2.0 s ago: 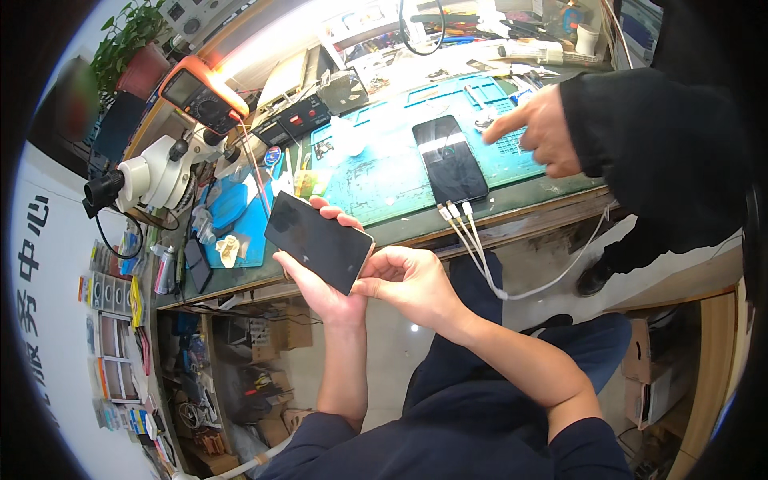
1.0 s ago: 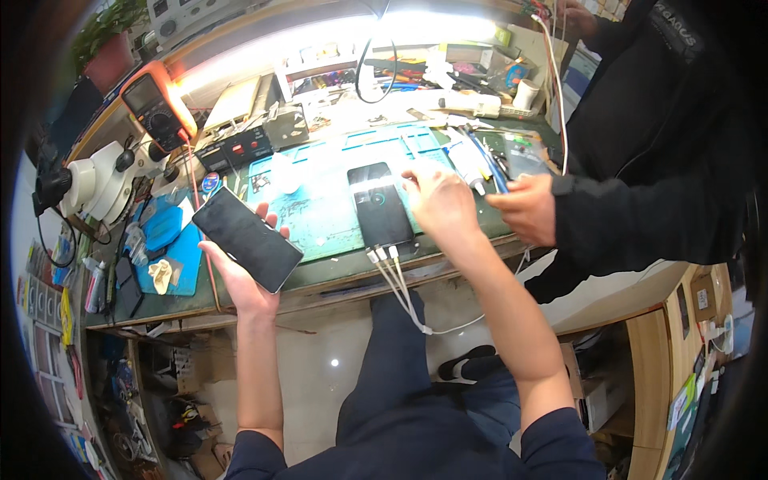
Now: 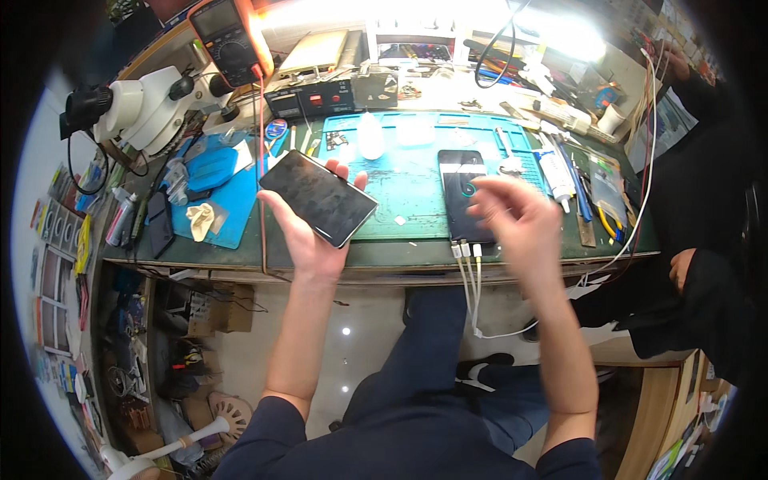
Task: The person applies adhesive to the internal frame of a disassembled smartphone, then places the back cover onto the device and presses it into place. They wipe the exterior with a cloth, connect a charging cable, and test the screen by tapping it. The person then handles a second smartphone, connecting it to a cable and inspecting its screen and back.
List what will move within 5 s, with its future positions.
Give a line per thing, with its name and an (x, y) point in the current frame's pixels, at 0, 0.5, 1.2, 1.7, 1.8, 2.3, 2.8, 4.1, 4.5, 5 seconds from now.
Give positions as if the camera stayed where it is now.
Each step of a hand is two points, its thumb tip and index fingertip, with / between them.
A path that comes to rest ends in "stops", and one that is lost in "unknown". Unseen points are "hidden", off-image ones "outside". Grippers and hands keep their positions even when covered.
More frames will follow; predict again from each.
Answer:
black smartphone with silver frame: (318, 198) (322, 199) (322, 200) (332, 194) (335, 195) (343, 200) stops
black smartphone with blue frame: (464, 196) (464, 196) (464, 196) (464, 196) (464, 196) (464, 196) (465, 191) (505, 306) (482, 291) (478, 294)
white three-headed charging cable: (478, 332) (478, 332) (478, 332) (478, 332) (478, 332) (478, 332) (478, 332) (487, 321) (505, 419) (492, 403)
small metal SIM ejector pin: (470, 184) (358, 229) (352, 231) (434, 235) (465, 226) (492, 208) (481, 197) (562, 281) (582, 276) (564, 294)
left hand: (259, 195)/(308, 157) (259, 196)/(315, 162) (258, 197)/(317, 168) (271, 159)/(324, 158) (278, 154)/(315, 163) (291, 158)/(284, 169) (443, 184)/(430, 183) (483, 326)/(503, 300) (479, 285)/(483, 274) (472, 283)/(472, 279)
right hand: (481, 196)/(477, 186) (362, 240)/(370, 234) (355, 243)/(364, 237) (438, 243)/(447, 239) (471, 231)/(477, 221) (502, 210)/(501, 210) (484, 200)/(478, 203) (572, 287)/(575, 275) (585, 295)/(589, 282) (567, 307)/(571, 293)

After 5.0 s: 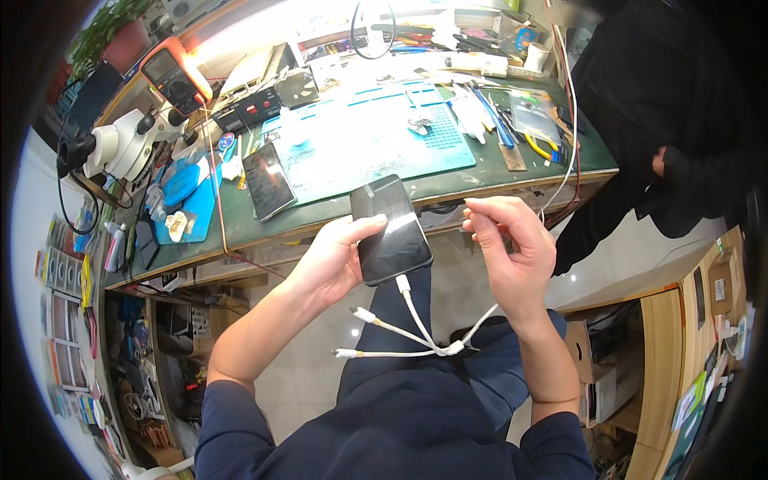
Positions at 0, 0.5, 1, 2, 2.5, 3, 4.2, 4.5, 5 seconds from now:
black smartphone with blue frame: (391, 229) (415, 264) (393, 269) (397, 273) (404, 273) (404, 270) (402, 267) (387, 258) (341, 245)
white three-headed charging cable: (454, 348) (461, 262) (475, 347) (471, 365) (470, 362) (468, 358) (467, 351) (458, 349) (418, 321)
small metal SIM ejector pin: (464, 205) (466, 229) (426, 253) (406, 232) (409, 229) (416, 227) (421, 227) (437, 197) (377, 133)
left hand: (382, 219)/(388, 219) (401, 285)/(400, 265) (376, 282)/(394, 251) (371, 282)/(393, 246) (387, 280)/(400, 238) (391, 279)/(405, 235) (395, 279)/(402, 237) (386, 266)/(388, 234) (344, 254)/(338, 229)
right hand: (475, 218)/(471, 202) (480, 236)/(488, 223) (437, 257)/(446, 243) (425, 238)/(431, 227) (423, 236)/(426, 227) (423, 237)/(430, 227) (429, 231)/(432, 223) (445, 201)/(447, 193) (376, 140)/(380, 135)

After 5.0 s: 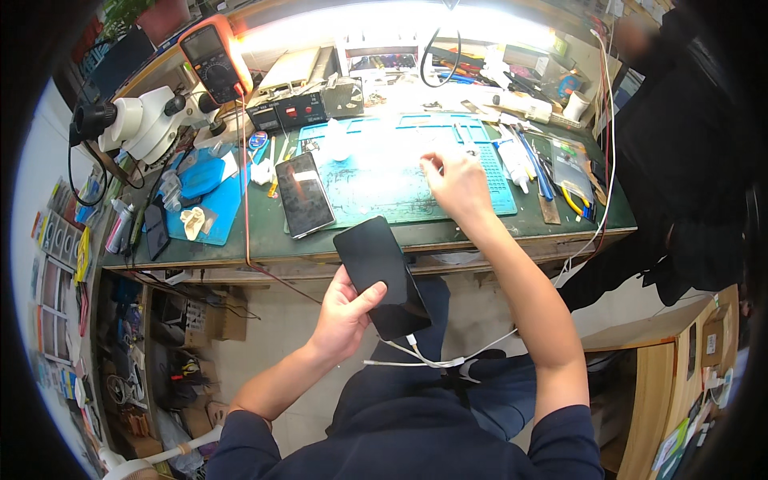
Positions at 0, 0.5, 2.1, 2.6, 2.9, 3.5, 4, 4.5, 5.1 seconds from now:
black smartphone with blue frame: (383, 277) (396, 270) (372, 269) (378, 261) (425, 229) (472, 212) (449, 198) stops
white three-headed charging cable: (454, 362) (451, 359) (450, 373) (443, 369) (462, 348) (517, 336) (508, 324) stops
small dark SIM tray: hidden (420, 238) (390, 171) (431, 159) (434, 209) (465, 190) (448, 182) (447, 176) (438, 204)
tiny SIM card: hidden hidden hidden hidden hidden hidden hidden (417, 186) (427, 199)
left hand: (383, 285)/(376, 257) (397, 274)/(393, 245) (375, 275)/(374, 252) (389, 261)/(388, 237) (440, 224)/(437, 208) (366, 213)/(364, 204) (369, 208)/(369, 200) (417, 188)/(418, 182) (424, 203)/(425, 197)
right hand: (423, 169)/(426, 163) (420, 239)/(423, 244) (404, 170)/(396, 166) (434, 162)/(433, 165) (441, 210)/(438, 214) (468, 194)/(471, 198) (447, 186)/(456, 187) (453, 178)/(454, 178) (450, 205)/(442, 194)

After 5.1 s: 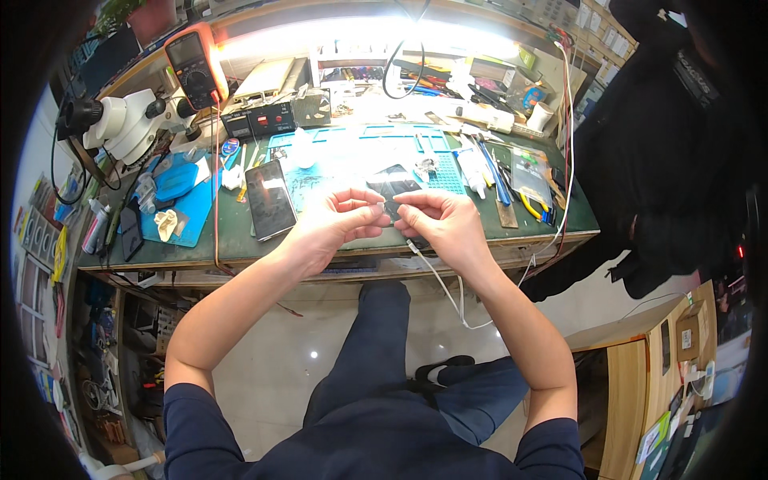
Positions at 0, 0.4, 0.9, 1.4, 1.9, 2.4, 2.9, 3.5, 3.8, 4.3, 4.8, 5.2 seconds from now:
black smartphone with blue frame: (401, 199) (401, 199) (401, 199) (412, 203) (402, 227) (411, 245) (402, 254) (400, 264) (398, 266) (393, 262) (399, 273) (407, 273)
white three-headed charging cable: (466, 323) (466, 323) (466, 323) (463, 327) (431, 350) (431, 352) (430, 346) (433, 353) (435, 356) (436, 361) (437, 368) (440, 367)
small dark SIM tray: (392, 210) (392, 215) (399, 220) (425, 189) (418, 190) (410, 214) (403, 230) hidden hidden hidden hidden hidden
left hand: (379, 208)/(380, 203) (383, 216)/(384, 206) (396, 222)/(391, 207) (386, 191)/(378, 189) (373, 215)/(379, 204) (380, 235)/(389, 217) (383, 247)/(381, 220) (379, 253)/(376, 230) (379, 253)/(377, 232) (379, 249)/(375, 234) (383, 261)/(383, 244) (381, 260)/(381, 241)
right hand: (404, 211)/(397, 201) (404, 217)/(393, 208) (407, 218)/(406, 216) (426, 188)/(428, 189) (425, 191)/(420, 187) (417, 215)/(415, 212) (408, 232)/(414, 223) (405, 249)/(408, 234) (405, 251)/(410, 237) (398, 271)/(400, 258) (424, 249)/(409, 247) (408, 263)/(404, 251)

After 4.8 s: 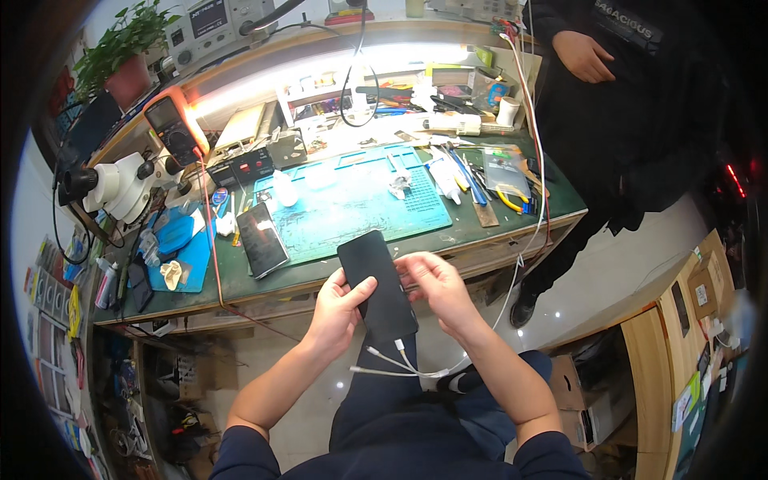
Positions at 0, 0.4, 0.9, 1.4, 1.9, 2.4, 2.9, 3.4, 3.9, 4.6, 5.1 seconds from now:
black smartphone with blue frame: (378, 287) (378, 284) (378, 287) (358, 298) (329, 289) (341, 289) (355, 298) (363, 297) (359, 297) (349, 309) (353, 276)
white three-headed charging cable: (442, 373) (446, 372) (447, 376) (433, 382) (412, 372) (425, 377) (438, 383) (440, 380) (440, 381) (415, 375) (399, 374)
small metal SIM ejector pin: hidden hidden hidden hidden hidden (350, 249) (366, 253) (373, 255) (374, 249) stops
left hand: (371, 279)/(371, 264) (370, 279)/(368, 262) (371, 280)/(371, 265) (351, 291)/(353, 276) (321, 283)/(323, 269) (328, 283)/(337, 268) (343, 290)/(353, 274) (353, 290)/(358, 272) (348, 289)/(351, 275) (332, 284)/(331, 274) (352, 265)/(351, 249)
right hand: (408, 261)/(395, 262) (396, 277)/(391, 267) (396, 278)/(392, 269) (388, 213)/(392, 209) (366, 185)/(376, 185) (362, 246)/(361, 237) (376, 256)/(377, 249) (383, 258)/(383, 251) (381, 243)/(381, 240) (370, 235)/(372, 221) (373, 243)/(375, 245)

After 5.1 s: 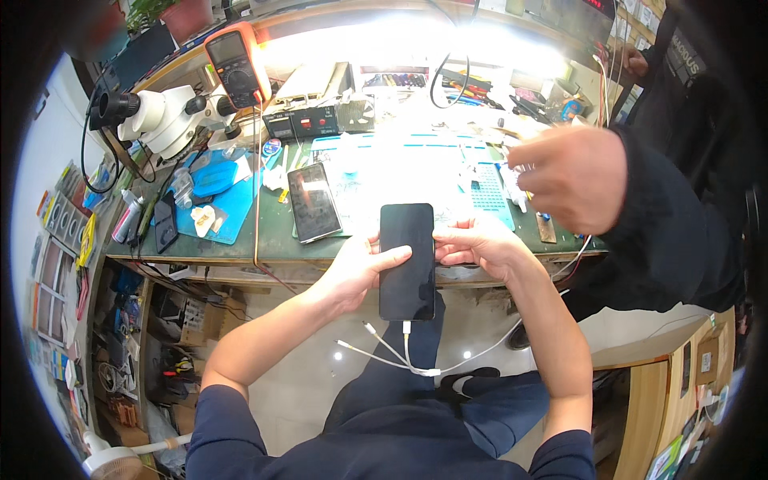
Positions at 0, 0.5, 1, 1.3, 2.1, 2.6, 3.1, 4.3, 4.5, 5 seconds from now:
black smartphone with blue frame: (407, 262) (420, 224) (425, 221) (423, 212) (418, 211) (420, 208) (429, 208) stops
white three-headed charging cable: (431, 372) (434, 347) (435, 350) (432, 341) (432, 336) (422, 332) (422, 324) stops
small metal SIM ejector pin: (437, 234) (448, 198) (454, 202) (464, 200) (445, 197) hidden hidden hidden hidden hidden
left hand: (411, 250)/(409, 233) (426, 213)/(426, 203) (429, 210)/(430, 203) (426, 202)/(421, 196) (416, 205)/(404, 185) (416, 202)/(397, 169) (418, 192)/(387, 184) (307, 237)/(302, 233) (302, 250)/(304, 241) (307, 248)/(307, 241)
right hand: (436, 233)/(435, 235) (449, 203)/(443, 199) (453, 200)/(454, 201) (464, 205)/(465, 204) (448, 199)/(455, 194) (465, 189)/(474, 192) (475, 193)/(472, 183) (513, 206)/(510, 203) (491, 204)/(488, 193) (342, 236)/(329, 220)

